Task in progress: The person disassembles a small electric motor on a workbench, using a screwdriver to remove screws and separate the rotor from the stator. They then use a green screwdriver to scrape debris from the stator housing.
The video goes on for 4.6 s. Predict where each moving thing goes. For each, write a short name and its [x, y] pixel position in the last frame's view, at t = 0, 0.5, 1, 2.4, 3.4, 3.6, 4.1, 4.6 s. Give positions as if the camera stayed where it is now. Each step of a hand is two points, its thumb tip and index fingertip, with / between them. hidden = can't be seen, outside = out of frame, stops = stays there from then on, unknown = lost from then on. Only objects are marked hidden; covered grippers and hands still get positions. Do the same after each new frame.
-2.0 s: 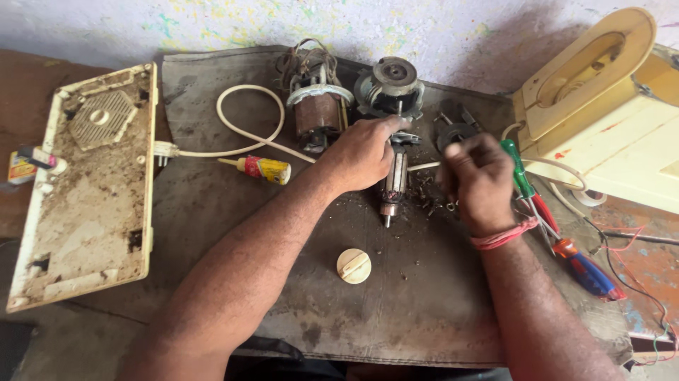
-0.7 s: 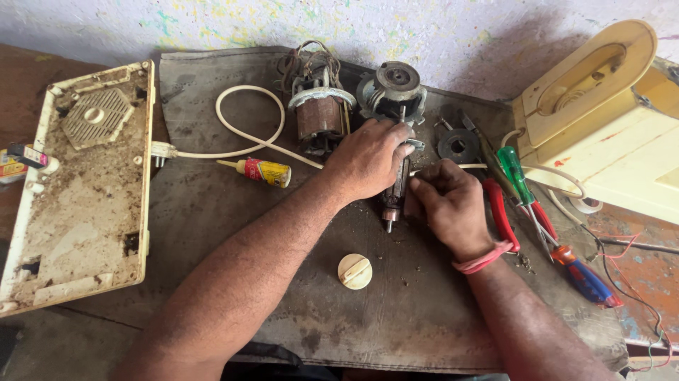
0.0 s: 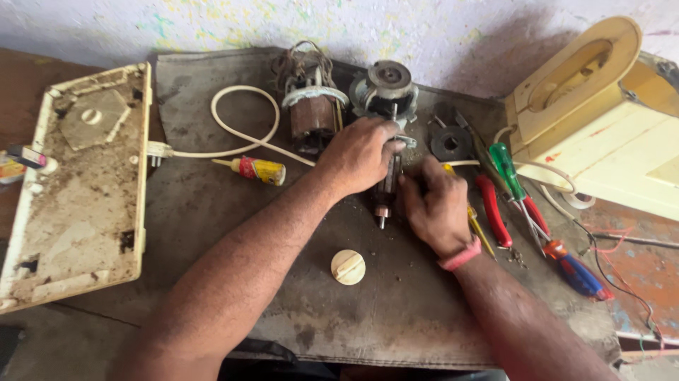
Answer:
small piece of brown sandpaper: [401, 185] [402, 195] [403, 205] [401, 201] [434, 179] hidden hidden hidden
right hand: [403, 178]/[412, 177] [406, 163]/[412, 164] [404, 192]/[408, 195] [404, 181]/[413, 189] [434, 158]/[441, 159] [423, 163]/[427, 161] [394, 187]/[396, 173] [414, 176]/[417, 173]

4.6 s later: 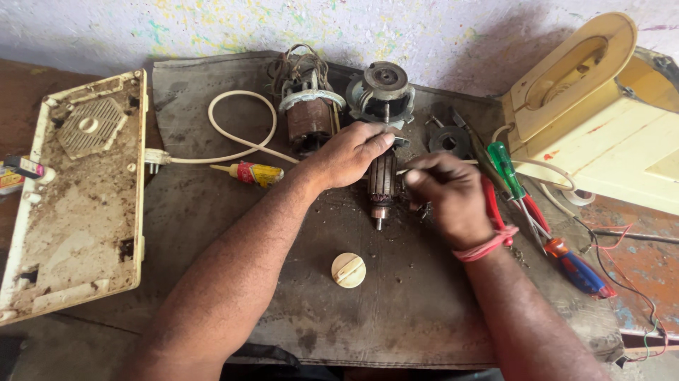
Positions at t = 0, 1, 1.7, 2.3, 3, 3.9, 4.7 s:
right hand: [410, 176]/[413, 173] [381, 185]/[402, 190] [384, 176]/[399, 180] [381, 158]/[401, 165] [384, 168]/[404, 175] [385, 177]/[404, 185] [381, 187]/[398, 191]

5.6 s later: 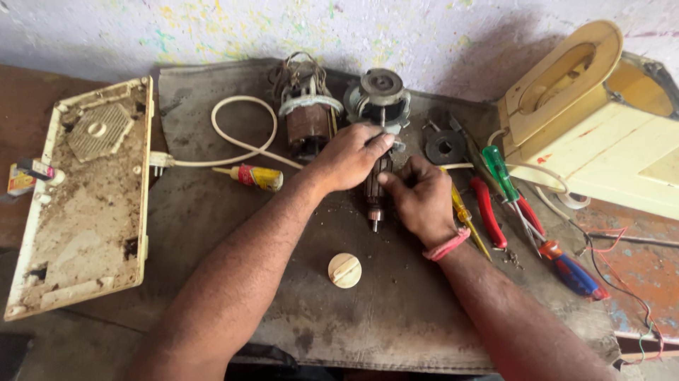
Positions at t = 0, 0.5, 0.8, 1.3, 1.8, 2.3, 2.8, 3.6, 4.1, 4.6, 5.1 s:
left hand: [391, 137]/[392, 136] [388, 137]/[395, 136] [376, 140]/[390, 141] [401, 144]/[389, 150] [395, 141]/[393, 134] [378, 137]/[387, 143] [394, 138]/[387, 145] [372, 136]/[382, 141] [393, 137]/[378, 143] [388, 136]/[383, 140] [387, 134]/[384, 140]
right hand: [382, 177]/[404, 187] [384, 165]/[399, 174] [384, 173]/[404, 182] [384, 166]/[404, 178] [378, 192]/[399, 197] [381, 178]/[401, 188] [376, 165]/[395, 177] [375, 168]/[394, 180] [373, 188]/[397, 197] [379, 165]/[401, 176] [392, 163]/[406, 169]

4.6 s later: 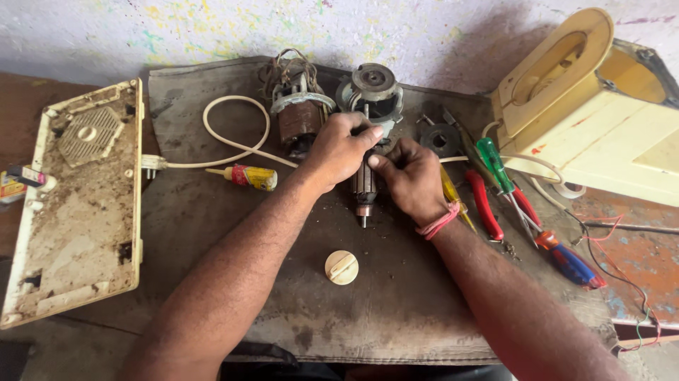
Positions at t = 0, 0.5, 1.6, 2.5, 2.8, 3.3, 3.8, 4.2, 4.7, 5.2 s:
left hand: [380, 130]/[375, 134] [378, 128]/[376, 135] [378, 125]/[370, 141] [375, 130]/[374, 135] [376, 129]/[374, 135] [382, 128]/[376, 135] [373, 128]/[375, 134] [389, 139]/[376, 139] [382, 134]/[376, 138] [387, 134]/[370, 121]
right hand: [371, 160]/[394, 170] [384, 158]/[399, 163] [367, 185]/[385, 186] [371, 161]/[394, 169] [371, 169]/[395, 174] [370, 161]/[393, 169] [368, 183]/[390, 187] [365, 188]/[388, 193] [372, 166]/[396, 173] [433, 134]/[446, 139]

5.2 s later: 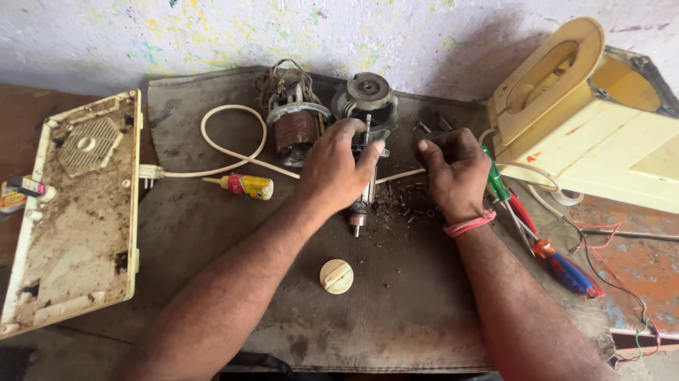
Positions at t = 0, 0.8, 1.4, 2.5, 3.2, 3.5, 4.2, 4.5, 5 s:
motor rotor with shaft and fan: [365, 188] [367, 185] [276, 190] [209, 199] stops
grey metal motor housing: [365, 103] [365, 103] [365, 103] [376, 108] [391, 154] [385, 179] [379, 182] [373, 180] [379, 183]
small piece of brown sandpaper: [436, 142] [435, 149] [429, 149] [433, 141] [463, 120] [456, 131] [429, 146] hidden hidden
left hand: [379, 143]/[363, 130] [385, 207]/[343, 190] [294, 193]/[281, 187] [377, 112]/[355, 58] [384, 140]/[389, 115] [361, 181]/[374, 130] [390, 146]/[384, 145] [376, 131]/[370, 139] [374, 129]/[375, 139]
right hand: [426, 142]/[439, 147] [415, 150]/[431, 155] [429, 148]/[428, 133] [438, 159]/[440, 116] [462, 125]/[464, 127] [446, 140]/[457, 133] [423, 148]/[435, 131] [466, 149]/[477, 142] [508, 223]/[514, 215]

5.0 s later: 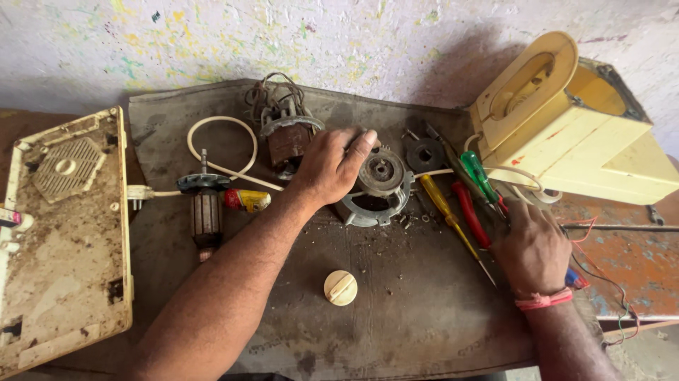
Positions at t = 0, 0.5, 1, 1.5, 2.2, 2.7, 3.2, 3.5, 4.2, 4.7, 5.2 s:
grey metal motor housing: [377, 187] [375, 187] [373, 172] stops
green-handled screwdriver: [488, 194] [560, 142] [465, 115] [447, 160] [462, 145] [458, 151] [467, 154] [468, 153] [468, 149] [469, 150] [459, 156]
left hand: [372, 135]/[371, 145] [371, 139]/[368, 152] [358, 130]/[352, 143] [361, 134]/[356, 149] stops
right hand: [502, 219]/[506, 211] [505, 157]/[498, 154] [408, 134]/[409, 130] [396, 155]/[402, 149] [405, 155]/[415, 151] [401, 153]/[416, 154] [408, 159]/[423, 158] [408, 160]/[422, 160] [402, 155]/[417, 157] [406, 159]/[422, 156] [399, 161]/[412, 157]

